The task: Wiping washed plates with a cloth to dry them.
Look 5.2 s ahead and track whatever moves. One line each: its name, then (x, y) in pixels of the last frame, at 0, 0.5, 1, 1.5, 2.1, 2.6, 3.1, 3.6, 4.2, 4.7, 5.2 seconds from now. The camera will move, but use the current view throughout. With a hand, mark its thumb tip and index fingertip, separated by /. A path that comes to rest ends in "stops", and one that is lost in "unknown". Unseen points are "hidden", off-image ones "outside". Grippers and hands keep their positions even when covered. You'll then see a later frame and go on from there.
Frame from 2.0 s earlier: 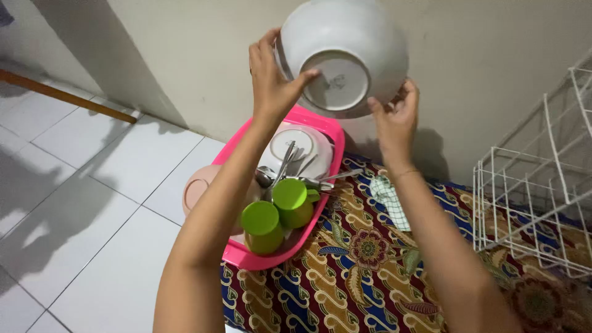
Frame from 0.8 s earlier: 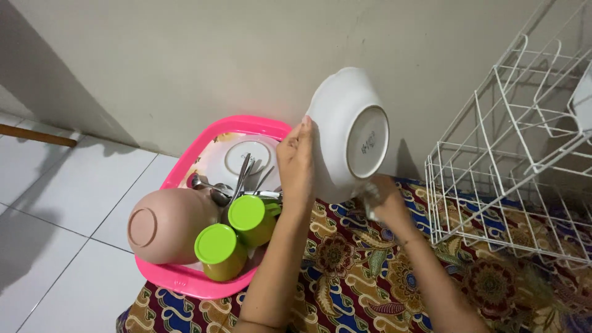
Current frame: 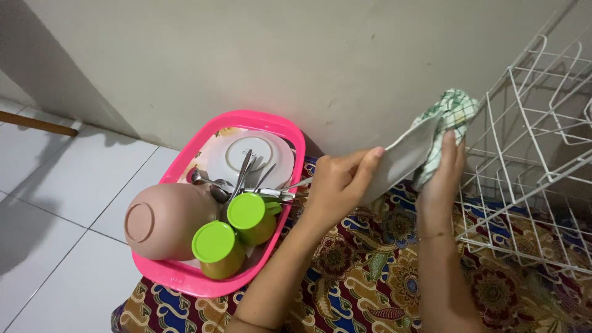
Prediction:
large white ceramic bowl: (396, 161) (403, 160) (405, 166) (376, 177) (398, 163) (380, 173) (387, 168) (386, 162) (384, 168) (384, 164) (392, 158)
green and white checked cloth: (446, 126) (457, 120) (449, 136) (401, 148) (449, 130) (417, 146) (387, 160) (380, 154) (394, 151) (381, 152) (437, 135)
left hand: (377, 154)/(379, 150) (380, 156)/(379, 166) (387, 160)/(385, 168) (375, 148)/(367, 167) (373, 151)/(371, 163) (369, 152)/(363, 170) (367, 157)/(362, 169) (361, 154)/(356, 170) stops
right hand: (450, 135)/(442, 125) (450, 140)/(450, 127) (436, 158)/(457, 125) (392, 167)/(416, 132) (437, 148)/(447, 124) (411, 163)/(436, 126) (381, 182)/(407, 136) (358, 178)/(382, 142) (384, 176)/(415, 130) (382, 166)/(411, 129) (418, 155)/(439, 128)

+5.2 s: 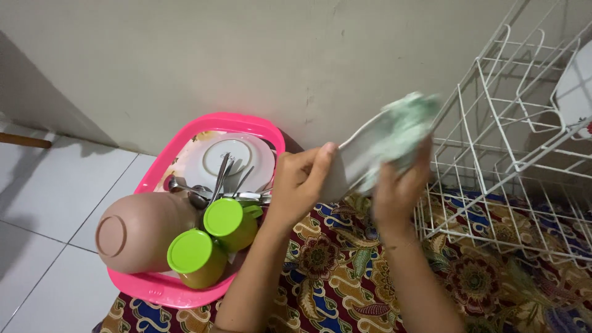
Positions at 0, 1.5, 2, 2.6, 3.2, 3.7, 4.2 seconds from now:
large white ceramic bowl: (363, 155) (353, 167) (360, 153) (362, 153) (358, 150) (367, 159) (364, 159)
green and white checked cloth: (404, 130) (398, 125) (416, 116) (411, 119) (407, 122) (417, 118) (409, 118)
left hand: (333, 150)/(328, 173) (329, 143)/(315, 180) (326, 149)/(316, 186) (331, 148)/(319, 184) (326, 149)/(314, 184) (340, 154)/(322, 188) (341, 151)/(323, 189)
right hand: (388, 151)/(408, 122) (395, 140)/(421, 108) (413, 135)/(402, 125) (411, 136)/(408, 120) (397, 147)/(410, 123) (415, 127)/(412, 117) (402, 130)/(397, 121)

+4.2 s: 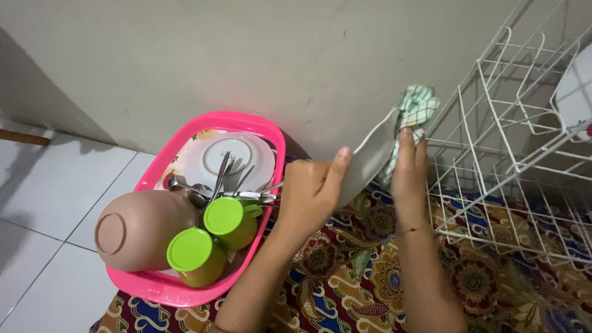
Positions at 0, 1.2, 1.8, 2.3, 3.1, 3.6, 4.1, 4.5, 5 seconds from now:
large white ceramic bowl: (369, 159) (373, 159) (372, 161) (363, 169) (380, 129) (360, 177) (365, 166) (358, 166) (358, 165)
green and white checked cloth: (413, 118) (419, 123) (423, 130) (350, 164) (448, 166) (431, 134) (421, 117) (345, 161) (408, 121)
left hand: (346, 151)/(326, 189) (350, 155)/(333, 189) (345, 156)/(327, 191) (343, 161)/(327, 183) (303, 148)/(310, 164) (336, 148)/(316, 188) (334, 152)/(321, 189) (328, 154)/(333, 185) (332, 152)/(317, 191)
right hand: (407, 131)/(401, 122) (413, 143)/(406, 127) (405, 153)/(409, 132) (332, 178)/(351, 148) (464, 124)/(443, 126) (425, 130)/(433, 121) (427, 129)/(417, 122) (337, 191)/(360, 139) (405, 135)/(404, 117)

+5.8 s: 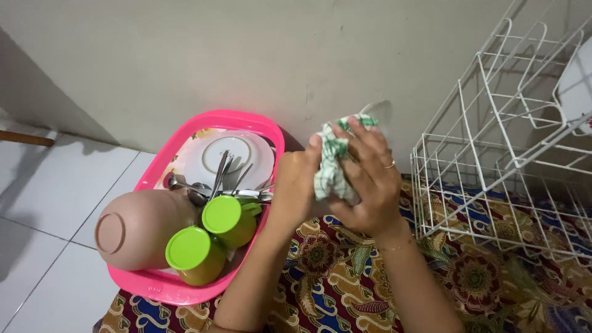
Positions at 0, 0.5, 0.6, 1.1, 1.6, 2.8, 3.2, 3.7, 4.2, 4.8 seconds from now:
large white ceramic bowl: (345, 162) (351, 163) (346, 163) (352, 156) (364, 162) (359, 107) (353, 172) (336, 171) (341, 160) (338, 161)
green and white checked cloth: (339, 155) (394, 120) (348, 153) (402, 116) (409, 117) (421, 160) (425, 132) (348, 150) (326, 164) (328, 161)
left hand: (315, 137)/(324, 176) (329, 144)/(318, 180) (326, 140)/(320, 179) (326, 145)/(315, 184) (344, 156)/(324, 190) (295, 142)/(306, 162) (309, 124)/(325, 148) (302, 142)/(318, 168) (281, 134)/(329, 153) (291, 132)/(308, 165)
right hand: (323, 182)/(333, 152) (389, 136)/(400, 114) (350, 161)/(380, 116) (390, 135)/(387, 124) (410, 129)/(391, 125) (441, 117)/(411, 108) (406, 138)/(405, 126) (341, 188)/(353, 147) (323, 192)/(324, 162) (321, 187)/(327, 155)

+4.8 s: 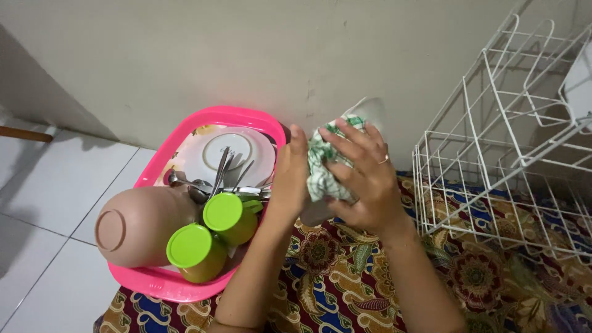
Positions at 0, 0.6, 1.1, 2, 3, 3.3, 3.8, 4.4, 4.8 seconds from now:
large white ceramic bowl: (339, 159) (341, 161) (334, 171) (339, 185) (344, 164) (349, 177) (303, 116) (340, 192) (323, 124)
green and white checked cloth: (330, 159) (331, 158) (346, 139) (378, 134) (339, 147) (413, 112) (367, 150) (383, 128) (405, 117)
left hand: (292, 130)/(309, 163) (298, 130)/(324, 163) (311, 129)/(329, 157) (346, 160)/(346, 159) (324, 152)/(326, 150) (338, 151)/(348, 158) (226, 117)/(254, 99) (350, 155)/(347, 165) (248, 110)/(273, 99)
right hand: (323, 186)/(329, 153) (326, 190)/(329, 158) (339, 166)/(358, 125) (371, 154)/(396, 114) (330, 177)/(340, 134) (408, 133)/(407, 115) (353, 169)/(379, 122) (375, 146)/(387, 115) (399, 134)/(389, 117)

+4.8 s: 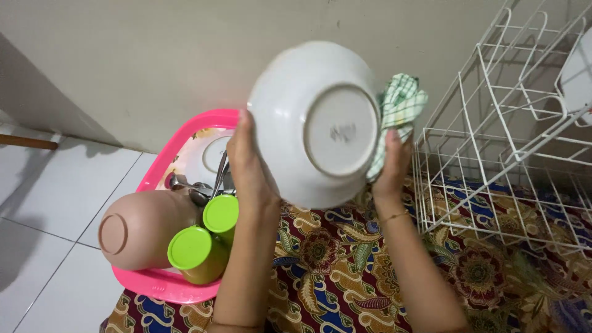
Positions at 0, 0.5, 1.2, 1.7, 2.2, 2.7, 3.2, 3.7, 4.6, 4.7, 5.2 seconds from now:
large white ceramic bowl: (314, 124) (336, 141) (313, 125) (330, 127) (344, 171) (284, 113) (334, 193) (312, 123) (333, 134) (339, 132) (323, 132)
green and white checked cloth: (398, 115) (318, 158) (403, 113) (308, 164) (411, 108) (330, 162) (370, 130) (397, 117) (334, 155) (319, 175) (328, 157)
left hand: (240, 112)/(265, 101) (288, 127)/(309, 154) (236, 115)/(261, 104) (267, 124)/(294, 148) (320, 146)/(327, 153) (218, 119)/(243, 102) (360, 162)/(357, 162) (241, 119)/(269, 119) (292, 131)/(307, 152) (294, 132)/(304, 159) (275, 127)/(294, 150)
right hand: (392, 131)/(383, 115) (300, 187)/(317, 142) (394, 133)/(389, 113) (297, 191)/(310, 150) (408, 124)/(397, 108) (318, 175)/(341, 133) (358, 149)/(372, 114) (391, 132)/(375, 129) (333, 176)/(359, 127) (319, 199)/(323, 164) (326, 172)/(359, 114)

